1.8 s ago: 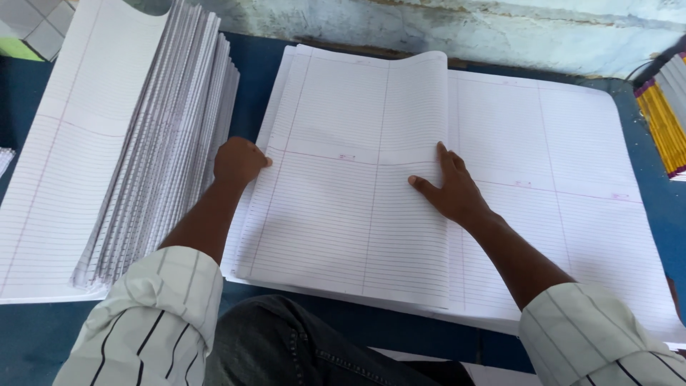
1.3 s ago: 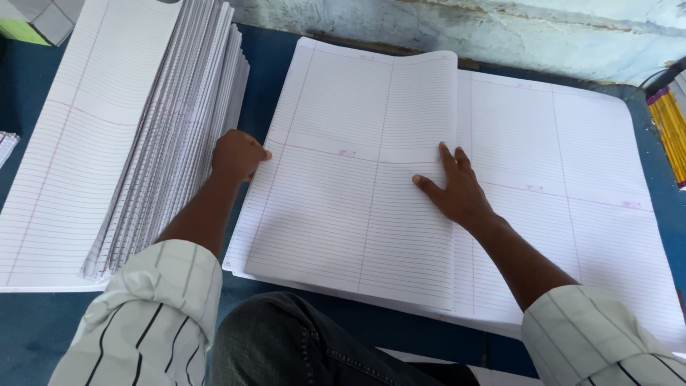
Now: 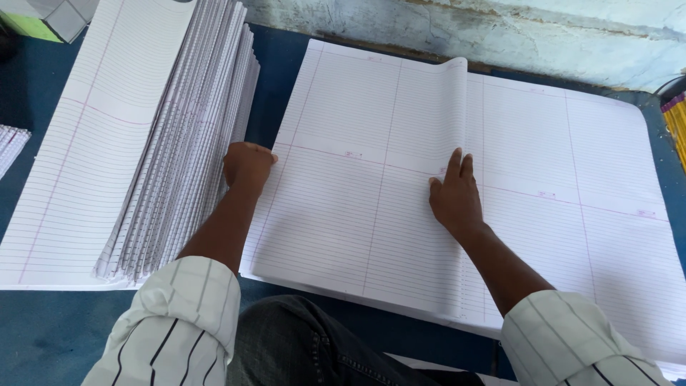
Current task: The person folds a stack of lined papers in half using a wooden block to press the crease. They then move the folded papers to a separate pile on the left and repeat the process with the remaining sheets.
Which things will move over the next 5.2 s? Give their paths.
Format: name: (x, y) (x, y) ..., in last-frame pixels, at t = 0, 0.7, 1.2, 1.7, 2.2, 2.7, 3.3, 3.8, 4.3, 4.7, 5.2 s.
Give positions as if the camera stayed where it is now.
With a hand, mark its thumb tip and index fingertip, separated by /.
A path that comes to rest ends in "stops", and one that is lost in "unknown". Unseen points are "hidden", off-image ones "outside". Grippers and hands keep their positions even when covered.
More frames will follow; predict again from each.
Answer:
flat brown wooden block: outside outside outside outside outside outside outside (530, 202) (513, 231) (507, 193) (495, 139)
left hand: (273, 156)/(271, 159) (399, 202)/(390, 171) (405, 221)/(397, 177) (401, 224)/(395, 175) (398, 223)/(392, 174) (398, 223)/(405, 163) (401, 225)/(410, 166) stops
right hand: (433, 180)/(461, 150) (432, 182)/(454, 154) (457, 180)/(467, 164) (621, 249)/(623, 237) (658, 303)/(674, 308) (660, 335)/(678, 339) (636, 215)/(637, 191) (473, 200)/(460, 176) (460, 231)/(452, 207) (465, 202)/(458, 179) (465, 155)/(466, 136)

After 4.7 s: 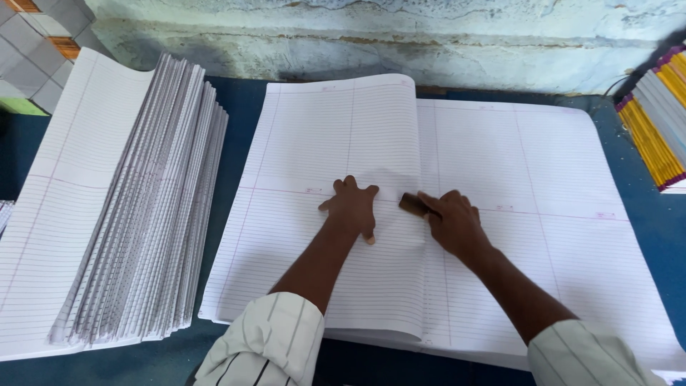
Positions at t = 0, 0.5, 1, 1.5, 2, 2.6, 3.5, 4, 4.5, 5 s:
flat brown wooden block: (431, 212) (427, 160) (420, 121) (419, 99) (419, 100) (423, 140) (436, 242) (452, 326) (472, 379) (502, 336)
left hand: (370, 245)/(373, 191) (372, 243)/(372, 191) (370, 242)/(371, 190) (368, 244)/(369, 191) (367, 246)/(370, 192) (368, 245)/(369, 190) (366, 233)/(355, 220) stops
right hand: (430, 217)/(422, 196) (426, 171)/(426, 152) (424, 135)/(427, 117) (423, 114)/(429, 96) (422, 117)/(427, 99) (418, 153)/(421, 136) (425, 232)/(417, 208) (436, 289)/(416, 266) (448, 325)/(423, 304) (459, 277)/(437, 261)

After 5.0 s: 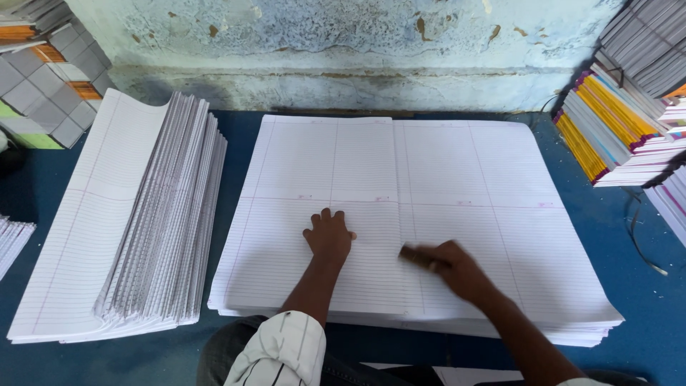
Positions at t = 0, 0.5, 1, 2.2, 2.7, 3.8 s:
bundle of lined paper sheets: (319, 204) (319, 204) (318, 203) (352, 204) (403, 207) (374, 209)
flat brown wooden block: (431, 262) (495, 239) (485, 242) stops
left hand: (354, 236)/(338, 222) (353, 236)/(338, 219) (346, 233)/(337, 215) (282, 223)/(265, 222) (318, 218)/(316, 221) (333, 218)/(325, 216)
right hand: (426, 260)/(408, 249) (500, 246)/(495, 230) (441, 226)/(449, 209) (426, 198)/(428, 202) (475, 194)/(479, 196) (401, 210)/(413, 190)

